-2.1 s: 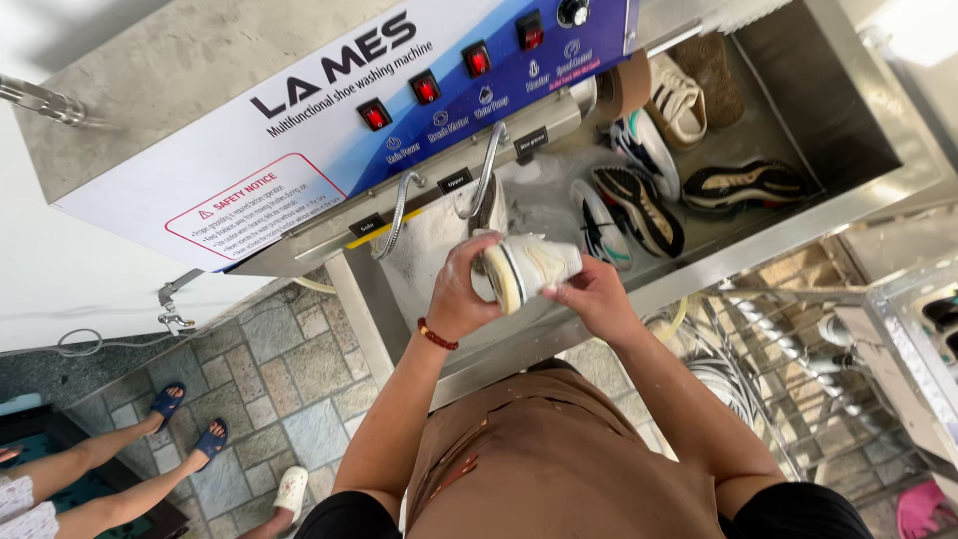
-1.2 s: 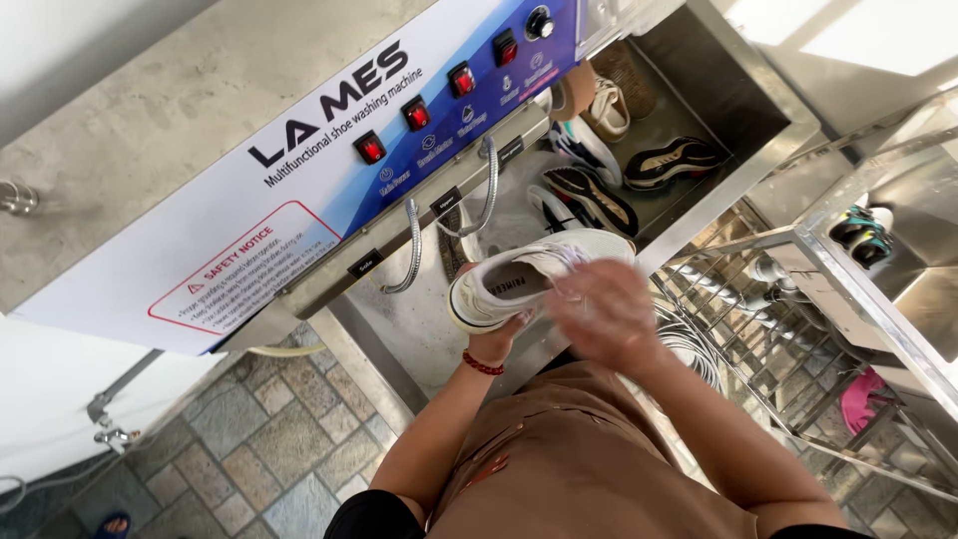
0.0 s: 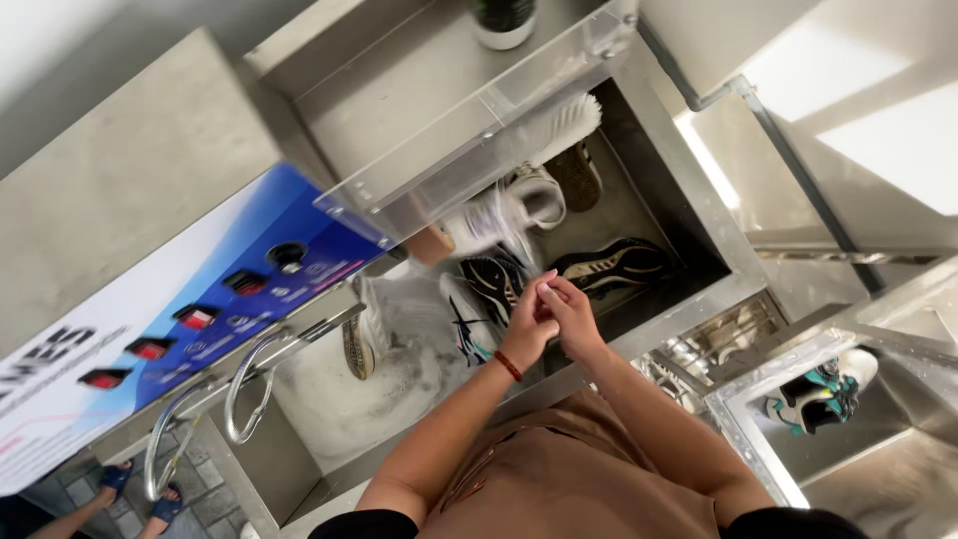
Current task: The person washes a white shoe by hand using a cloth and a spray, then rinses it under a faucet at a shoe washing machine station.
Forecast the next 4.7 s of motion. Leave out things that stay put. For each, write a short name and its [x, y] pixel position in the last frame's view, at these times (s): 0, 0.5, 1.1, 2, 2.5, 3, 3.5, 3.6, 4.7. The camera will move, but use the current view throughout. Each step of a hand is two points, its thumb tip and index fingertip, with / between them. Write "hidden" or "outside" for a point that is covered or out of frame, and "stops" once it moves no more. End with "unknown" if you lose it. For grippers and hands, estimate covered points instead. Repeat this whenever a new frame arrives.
white sneaker with pale lilac laces: [498, 217] hidden hidden [584, 261] [622, 251] [687, 109] [608, 104] [599, 105] hidden
left hand: [554, 319]/[551, 266] [507, 317]/[497, 294] [495, 332]/[484, 314] [568, 306]/[547, 270] [582, 272]/[577, 260] [644, 151]/[639, 148] [584, 157]/[571, 168] [575, 158]/[564, 169] [534, 172]/[528, 170]
right hand: [545, 285]/[540, 274] [504, 175]/[513, 145] [526, 214]/[524, 179] [588, 255]/[598, 214] [616, 254]/[628, 198] [683, 90]/[697, 37] [579, 96]/[568, 76] [571, 97]/[561, 76] [544, 65]/[548, 29]

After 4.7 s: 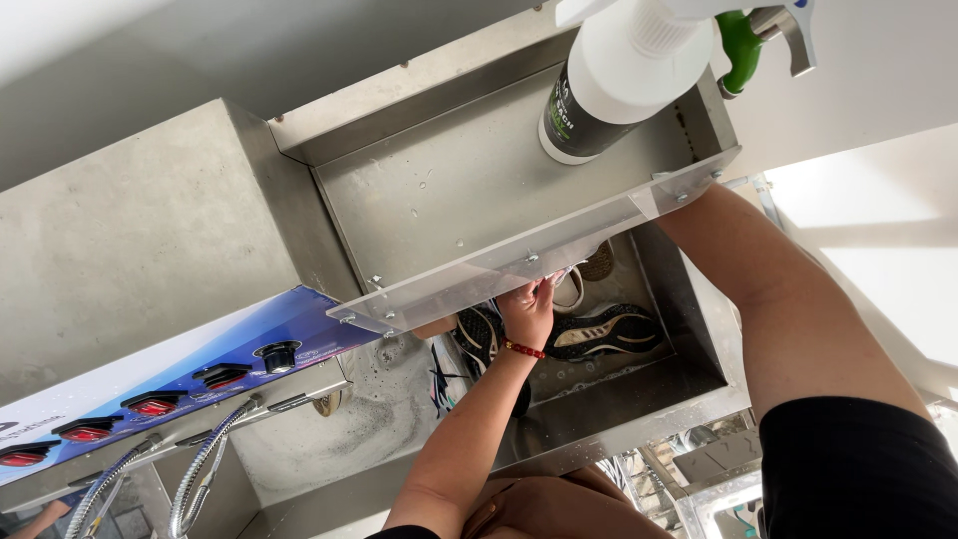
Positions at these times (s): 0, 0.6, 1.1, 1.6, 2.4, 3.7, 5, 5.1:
white sneaker with pale lilac laces: hidden [604, 234] [632, 222] [604, 228] hidden [607, 277] [596, 279] [596, 279]
left hand: [552, 272]/[546, 270] [575, 276]/[574, 272] [602, 271]/[595, 269] [563, 269]/[561, 258] [532, 245]/[532, 233] [547, 270]/[548, 264] [531, 278]/[527, 270] [531, 277]/[526, 268]
right hand: [582, 155]/[593, 118] [585, 157]/[592, 118] [607, 180]/[608, 141] [570, 178]/[576, 137] [565, 175]/[575, 133] [629, 253]/[617, 235] [623, 268]/[631, 239] [621, 267]/[628, 240]

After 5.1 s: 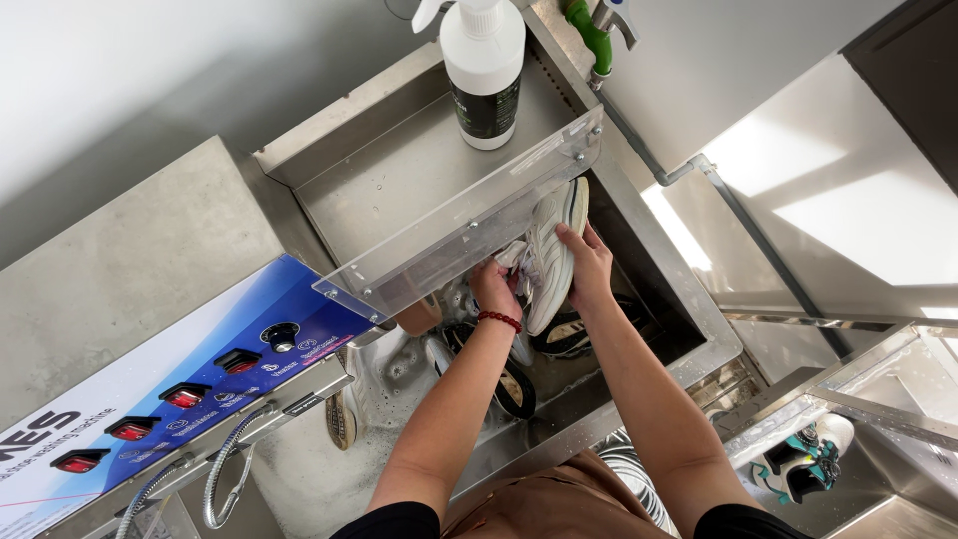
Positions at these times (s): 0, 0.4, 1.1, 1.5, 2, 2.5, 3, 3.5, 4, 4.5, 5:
white sneaker with pale lilac laces: [551, 252] [548, 249] [557, 246] [562, 249] [567, 251] [588, 325] [547, 399] [551, 411] [560, 427] [595, 360] [633, 357]
left hand: [500, 265]/[495, 259] [499, 257]/[496, 259] [507, 257]/[505, 259] [511, 260]/[507, 259] [514, 262]/[513, 262] [536, 308]/[536, 314] [538, 484]/[554, 488] [468, 376]/[479, 368] [507, 372]/[511, 373] [556, 367]/[592, 342] [603, 379]/[594, 323]
right hand: [559, 228]/[566, 210] [563, 224]/[571, 212] [573, 223]/[578, 214] [578, 224]/[581, 213] [584, 227]/[586, 215] [621, 291]/[594, 280] [584, 336]/[536, 330] [551, 338]/[518, 361] [556, 439]/[553, 403] [641, 338]/[647, 334] [636, 348]/[673, 304]

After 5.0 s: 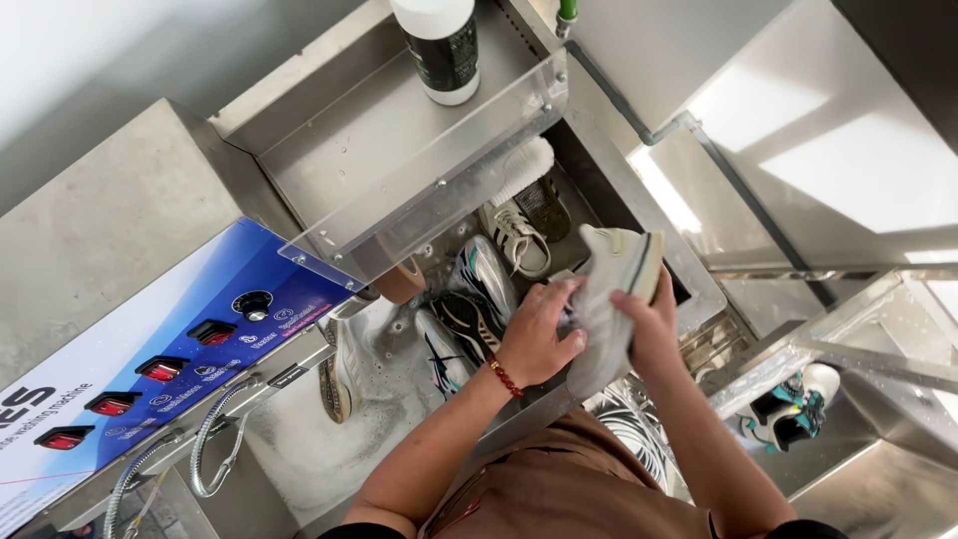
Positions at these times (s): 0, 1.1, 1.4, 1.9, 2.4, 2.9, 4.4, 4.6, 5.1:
white sneaker with pale lilac laces: [611, 307] [569, 170] [564, 168] [555, 164] [546, 161] [566, 170] [554, 208] [554, 204] [563, 205]
left hand: [581, 330]/[571, 275] [521, 219]/[519, 212] [495, 228]/[491, 221] [488, 238]/[491, 241] [497, 222]/[501, 223] [516, 215]/[515, 209] [509, 243]/[509, 236] [511, 243]/[513, 237] [521, 237]/[522, 233]
right hand: [612, 297]/[650, 253] [538, 108]/[535, 96] [517, 114]/[517, 98] [517, 113]/[515, 97] [520, 97]/[515, 83] [541, 106]/[530, 92] [546, 182]/[587, 152] [540, 178]/[582, 144] [539, 176]/[587, 141]

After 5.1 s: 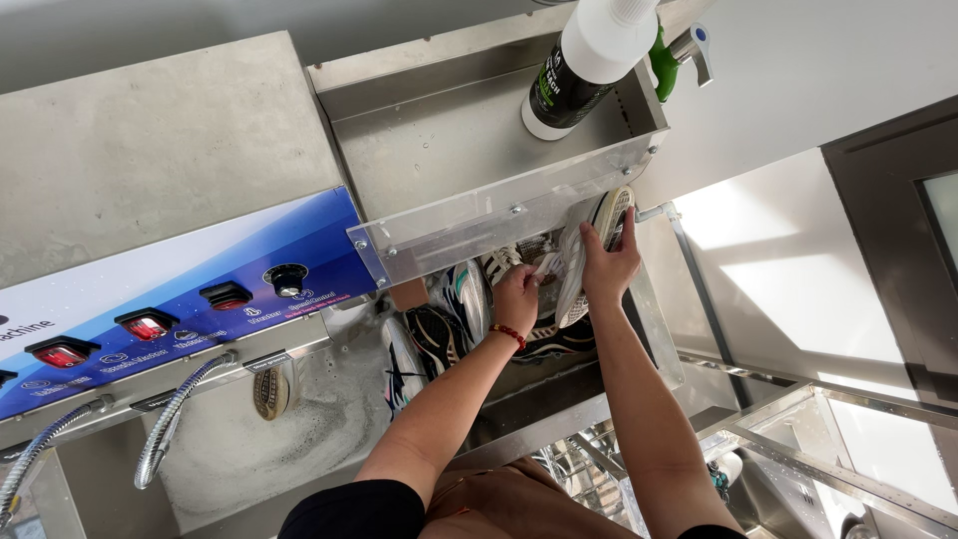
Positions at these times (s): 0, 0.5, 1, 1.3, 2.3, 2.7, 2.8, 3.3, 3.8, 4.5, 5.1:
white sneaker with pale lilac laces: [590, 258] [589, 275] [575, 262] [580, 267] [604, 270] [605, 272] [604, 267] [593, 263] [563, 262] [556, 266] [558, 252]
left hand: [536, 275]/[537, 271] [535, 295]/[538, 291] [542, 264]/[539, 262] [551, 272]/[549, 270] [563, 291]/[565, 287] [563, 289]/[564, 284] [563, 286]/[563, 281] [553, 271]/[553, 267] [530, 271]/[529, 267] [526, 275]/[522, 271] [528, 254]/[528, 250]
right hand: [584, 226]/[631, 208] [586, 249]/[631, 233] [612, 231]/[588, 218] [613, 244]/[587, 228] [616, 233]/[620, 218] [625, 232]/[627, 220] [626, 230]/[626, 218] [618, 218]/[612, 208] [591, 215]/[580, 209] [586, 222]/[575, 217] [594, 204]/[591, 189]

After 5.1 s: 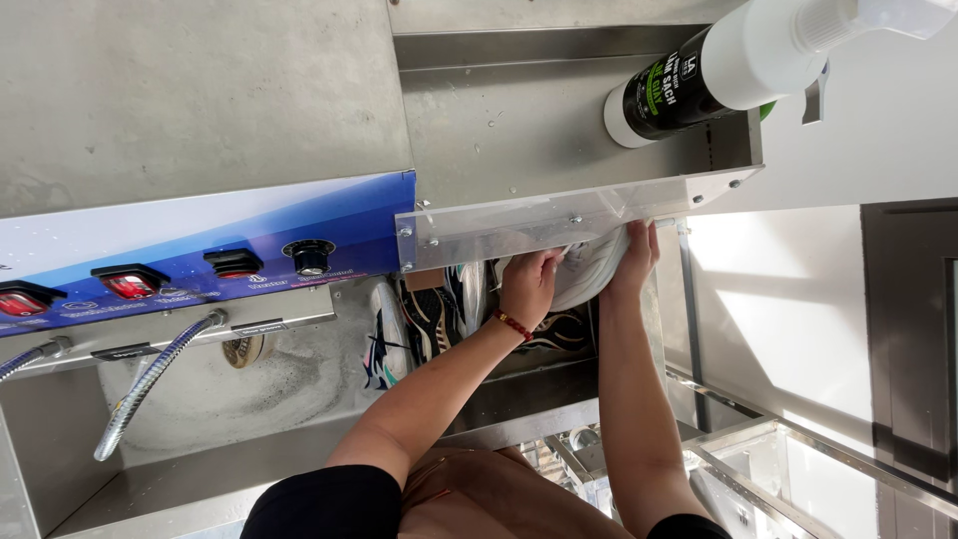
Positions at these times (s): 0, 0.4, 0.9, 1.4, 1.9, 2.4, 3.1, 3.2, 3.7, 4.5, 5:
white sneaker with pale lilac laces: [588, 262] [609, 285] [553, 455] outside [383, 420] [192, 381] [163, 428] [156, 436] [149, 471] [230, 445] [167, 397]
left hand: [558, 258]/[559, 254] [568, 279]/[568, 278] [545, 354]/[546, 319] outside/[492, 535] [309, 382]/[317, 368] [157, 330]/[165, 328] [179, 340]/[187, 336] [171, 343]/[179, 338] [175, 372]/[182, 355] [153, 387]/[167, 367] [76, 383]/[103, 376]
right hand: [638, 220]/[635, 201] [654, 264]/[637, 242] [617, 395]/[576, 362] [518, 504]/[482, 441] [421, 388]/[392, 394] [176, 427]/[190, 381] [63, 480]/[70, 465] [69, 486]/[76, 472] [59, 479]/[66, 464] [282, 429]/[275, 423] [263, 378]/[243, 384]

